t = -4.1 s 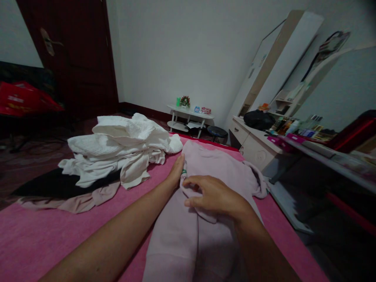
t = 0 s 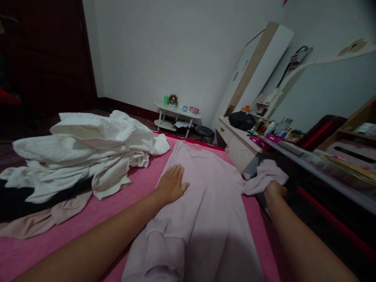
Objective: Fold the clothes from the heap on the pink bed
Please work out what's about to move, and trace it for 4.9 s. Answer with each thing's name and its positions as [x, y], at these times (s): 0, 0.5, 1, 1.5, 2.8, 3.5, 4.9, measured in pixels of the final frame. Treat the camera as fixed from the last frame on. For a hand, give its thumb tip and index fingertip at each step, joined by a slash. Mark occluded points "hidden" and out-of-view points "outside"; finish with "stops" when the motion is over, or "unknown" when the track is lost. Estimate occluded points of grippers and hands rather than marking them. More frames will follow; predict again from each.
light pink sweatshirt with green logo: [197, 200] [196, 220] [193, 214] [186, 216] [187, 204] [182, 215] [199, 219]
left hand: [188, 183]/[184, 169] [194, 194]/[201, 189] [182, 190]/[187, 176] [185, 148]/[189, 150] [199, 193]/[202, 182] [188, 188]/[192, 185] [198, 152]/[184, 177]
right hand: [268, 175]/[262, 174] [219, 174]/[215, 159] [245, 281]/[241, 240] [206, 269]/[206, 227] [196, 158]/[200, 154] [195, 170]/[194, 164] unknown

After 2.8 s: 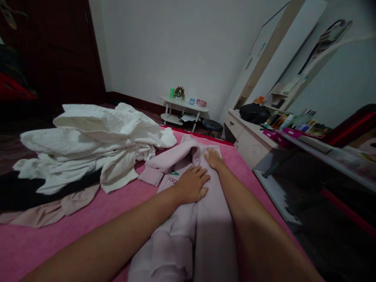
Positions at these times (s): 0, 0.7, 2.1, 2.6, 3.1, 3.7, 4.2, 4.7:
light pink sweatshirt with green logo: [194, 200] [190, 211] [212, 225] [196, 201] [195, 194] [191, 202] [193, 208] [192, 207]
left hand: [208, 189]/[211, 178] [196, 184]/[201, 181] [211, 146]/[194, 174] [196, 197]/[203, 189] [193, 162]/[194, 158] [186, 165]/[188, 158] [186, 171]/[188, 159] [166, 191]/[185, 193]
right hand: [204, 153]/[208, 148] [203, 166]/[202, 159] unknown

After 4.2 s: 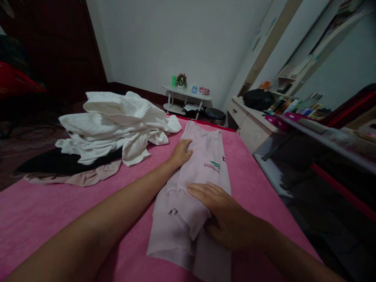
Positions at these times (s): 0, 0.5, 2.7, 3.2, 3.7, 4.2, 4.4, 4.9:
light pink sweatshirt with green logo: [199, 176] [198, 174] [208, 152] [208, 152] [210, 151] [203, 155] [202, 155] [204, 151]
left hand: [191, 151]/[193, 141] [176, 165]/[191, 166] [183, 154]/[193, 151] [186, 152]/[183, 144] [190, 150]/[184, 136] [206, 139]/[208, 134] [206, 141]/[208, 134] [195, 158]/[187, 144]
right hand: [213, 221]/[189, 193] [232, 222]/[214, 210] [236, 167]/[231, 162] [227, 161]/[233, 156] unknown

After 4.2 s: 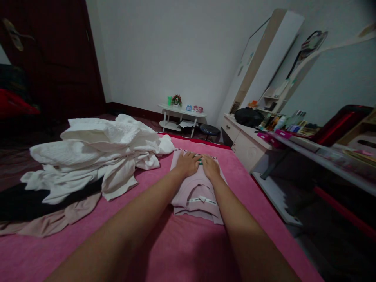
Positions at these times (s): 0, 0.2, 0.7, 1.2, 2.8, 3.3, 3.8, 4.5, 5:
light pink sweatshirt with green logo: [197, 180] [196, 180] [196, 178] [196, 175] [215, 144] [217, 146] [216, 145] [218, 150] [218, 150]
left hand: [200, 161]/[202, 155] [199, 163]/[201, 155] [186, 186]/[179, 169] [208, 228]/[208, 191] [222, 236]/[227, 227] unknown
right hand: [204, 158]/[200, 154] [203, 159]/[201, 155] [212, 181]/[222, 174] [200, 174]/[209, 166] [220, 162]/[214, 147] [215, 153]/[219, 150] [214, 150]/[220, 148] [155, 203]/[156, 180] unknown

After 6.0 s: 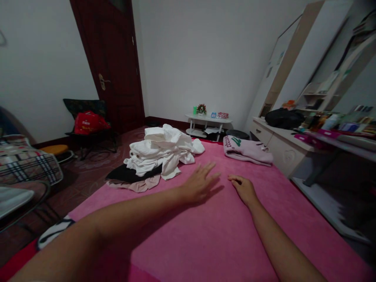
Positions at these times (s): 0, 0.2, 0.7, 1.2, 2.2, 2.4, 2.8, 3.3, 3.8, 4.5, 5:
white textured garment: [164, 139] [164, 139] [172, 139] [191, 174] [206, 174] [225, 164] [227, 167] [228, 169] [227, 169] [220, 206] [219, 209]
left hand: [214, 190]/[220, 176] [177, 149]/[179, 131] [167, 131]/[168, 130] outside [194, 162]/[196, 162] [198, 168]/[201, 162] [193, 168]/[197, 159] [191, 173]/[196, 162] [192, 169]/[193, 170] unknown
right hand: [232, 181]/[228, 179] [232, 181]/[228, 179] [231, 181]/[227, 180] [247, 174]/[241, 176] [242, 183]/[238, 182] [298, 185]/[305, 176] [217, 186]/[215, 174] [259, 191]/[255, 195] [215, 189]/[212, 192] [230, 186]/[232, 176] [230, 191]/[221, 178]

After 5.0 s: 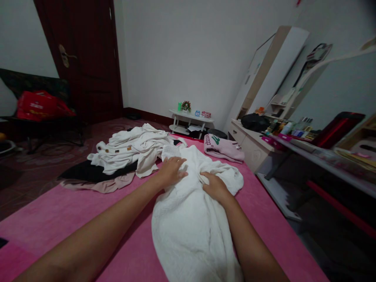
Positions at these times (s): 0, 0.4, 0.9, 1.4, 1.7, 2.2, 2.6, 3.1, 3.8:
white textured garment: [195, 204] [195, 208] [203, 226] [200, 218] [199, 212] [202, 225] [199, 215] [196, 216] [204, 203]
left hand: [188, 172]/[188, 162] [185, 183]/[184, 180] [206, 217]/[205, 218] [189, 176]/[190, 170] [180, 156]/[178, 155] [172, 211]/[172, 207] [194, 170]/[190, 160] [174, 147]/[174, 148] [182, 157]/[179, 145]
right hand: [207, 186]/[199, 174] [208, 185]/[203, 171] [207, 186]/[201, 179] [214, 182]/[216, 184] [233, 170]/[234, 171] [222, 176]/[222, 174] [218, 168]/[216, 166] [209, 188]/[202, 174] [231, 162]/[234, 157]

